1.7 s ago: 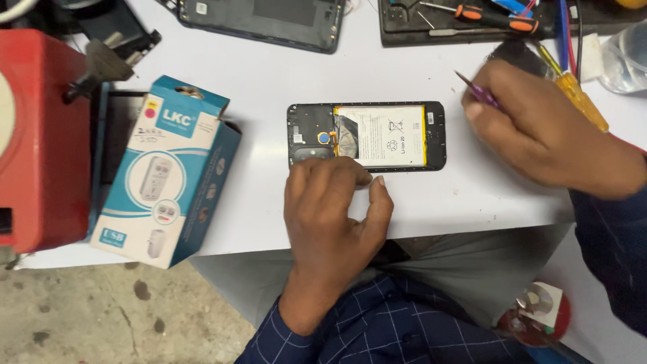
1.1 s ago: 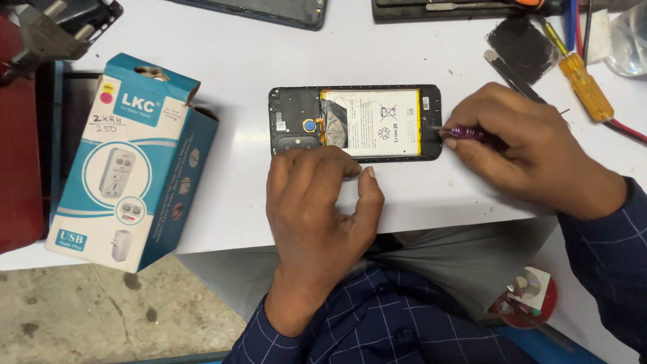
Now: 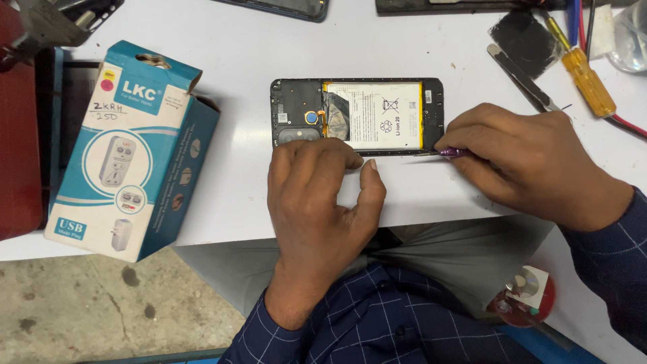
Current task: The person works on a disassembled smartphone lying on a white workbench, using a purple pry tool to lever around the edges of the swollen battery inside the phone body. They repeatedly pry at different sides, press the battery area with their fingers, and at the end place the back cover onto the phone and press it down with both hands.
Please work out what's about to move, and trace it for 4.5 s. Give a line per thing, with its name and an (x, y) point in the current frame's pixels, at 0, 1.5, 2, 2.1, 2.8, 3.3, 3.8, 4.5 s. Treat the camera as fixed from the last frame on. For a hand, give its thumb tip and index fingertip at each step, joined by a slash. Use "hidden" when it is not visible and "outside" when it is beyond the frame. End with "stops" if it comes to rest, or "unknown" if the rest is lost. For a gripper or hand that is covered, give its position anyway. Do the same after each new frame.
purple precision screwdriver: (460, 153) (463, 157) (460, 174) (458, 175) (503, 128) (449, 131) (456, 151) (466, 170)
left hand: (368, 164)/(355, 167) (368, 163)/(355, 165) (368, 164)/(355, 164) (367, 164)/(354, 164) (381, 161)/(375, 152) (394, 160)/(390, 147) (423, 156)/(429, 136) (414, 178)/(435, 165)
right hand: (455, 161)/(450, 146) (455, 163)/(447, 146) (453, 173)/(443, 155) (452, 175)/(442, 157) (485, 141)/(486, 120) (435, 142)/(432, 130) (432, 146)/(444, 134) (438, 158)/(444, 148)

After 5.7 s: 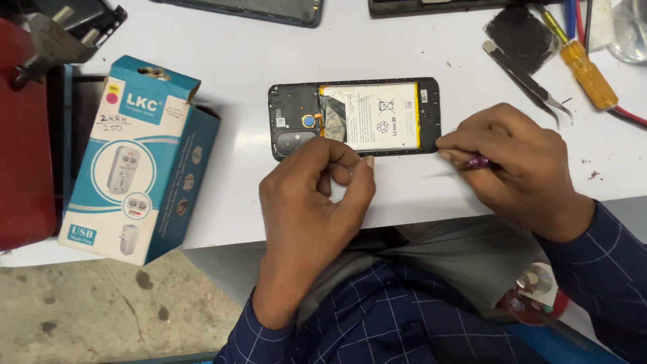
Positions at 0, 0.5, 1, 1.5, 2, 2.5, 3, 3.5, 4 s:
purple precision screwdriver: (479, 163) (491, 173) (506, 170) (505, 171) (495, 176) (495, 180) (478, 189) (492, 174) (527, 146)
left hand: (369, 165)/(355, 171) (372, 164)/(358, 161) (376, 164)/(363, 158) (378, 164)/(365, 160) (376, 164)/(363, 158) (377, 163)/(365, 159) (376, 163)/(363, 157) (380, 156)/(370, 149) (378, 155)/(372, 133)
right hand: (447, 154)/(443, 143) (447, 155)/(449, 143) (453, 155)/(456, 141) (451, 156)/(457, 141) (450, 156)/(453, 142) (454, 159)/(456, 143) (452, 158)/(449, 144) (452, 145)/(456, 131) (483, 135)/(498, 105)

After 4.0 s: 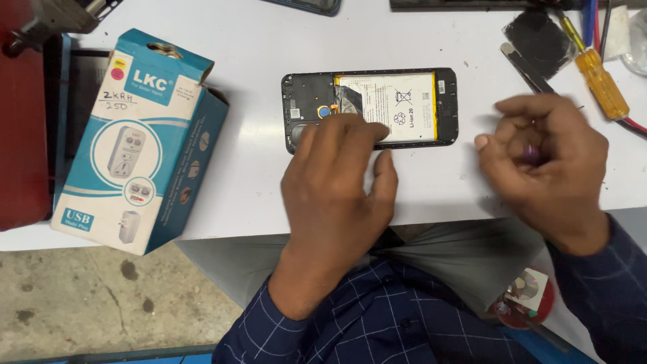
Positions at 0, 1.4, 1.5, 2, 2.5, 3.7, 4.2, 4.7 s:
purple precision screwdriver: (531, 153) (531, 105) (527, 107) (518, 108) (512, 115) (457, 122) hidden hidden
opened black smartphone with exposed battery: (370, 110) (345, 103) (346, 102) (347, 103) (347, 102) (346, 101) (349, 102) (351, 103)
left hand: (383, 153)/(380, 131) (425, 135)/(404, 106) (425, 135)/(404, 106) (428, 132)/(406, 105) (427, 133)/(406, 104) (412, 158)/(408, 136) (419, 162)/(409, 151) (423, 162)/(411, 153)
right hand: (487, 139)/(504, 110) (473, 116)/(468, 107) (468, 118)/(465, 107) (462, 118)/(460, 107) (455, 126)/(463, 118) (478, 133)/(510, 106) (501, 110)/(487, 99) (504, 109)/(467, 86)

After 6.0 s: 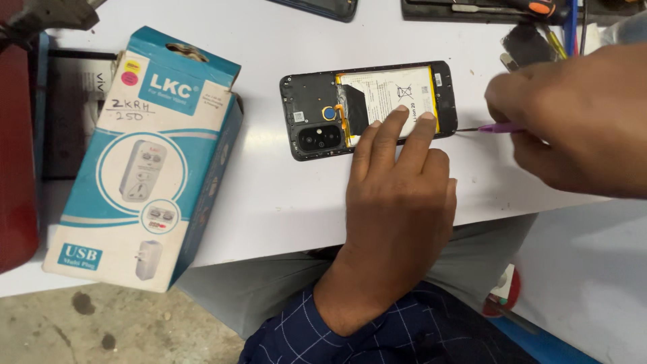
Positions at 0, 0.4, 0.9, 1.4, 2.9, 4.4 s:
purple precision screwdriver: (511, 127) (521, 138) (571, 142) (546, 147) (528, 150) outside
left hand: (446, 177)/(430, 168) (465, 183)/(451, 179) (468, 192)/(453, 189) (472, 197)/(459, 184) (468, 194)/(457, 182) (419, 166)/(400, 185)
right hand: (517, 134)/(514, 118) (549, 150)/(540, 133) (551, 155)/(547, 141) (544, 138)/(549, 139) (554, 173)/(530, 147) outside

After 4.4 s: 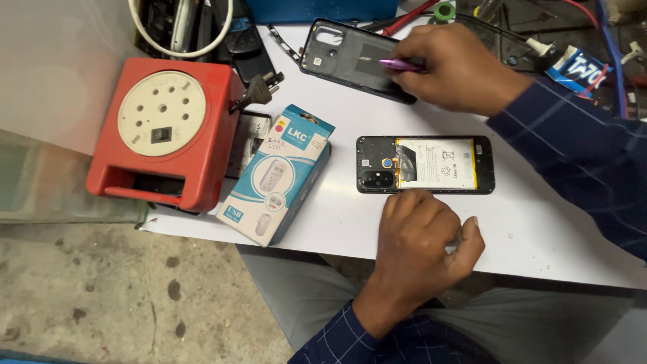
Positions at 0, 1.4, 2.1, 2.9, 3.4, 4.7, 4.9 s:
purple precision screwdriver: (406, 66) (528, 153) (532, 168) (537, 170) (517, 170) (516, 167) (513, 167)
right hand: (387, 74)/(389, 62) (508, 167)/(515, 163) (500, 178)/(506, 171) (504, 184)/(504, 167) (493, 182)/(497, 168) stops

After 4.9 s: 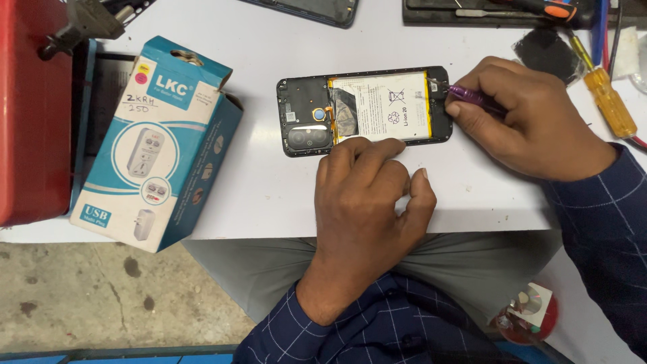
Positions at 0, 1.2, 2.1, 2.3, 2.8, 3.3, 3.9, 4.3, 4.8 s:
purple precision screwdriver: (475, 98) (541, 67) (540, 104) (535, 103) (519, 79) (483, 67) (476, 67) (464, 68) (476, 57)
opened black smartphone with exposed battery: (365, 111) (362, 110) (358, 113) (358, 113) (358, 112) (350, 110) (358, 105) (362, 102) (363, 101)
left hand: (420, 176)/(403, 181) (416, 176)/(397, 183) (408, 179)/(389, 191) (408, 179)/(389, 191) (408, 175)/(391, 182) (442, 104)/(427, 87) (447, 101)/(441, 91) (457, 102)/(445, 78) (458, 91)/(452, 74)
right hand: (453, 113)/(459, 104) (514, 105)/(527, 41) (481, 108)/(485, 103) (476, 110)/(480, 103) (462, 97)/(472, 96) (436, 70)/(457, 95) (486, 79)/(478, 22) (469, 67)/(470, 61) (490, 50)/(479, 31)

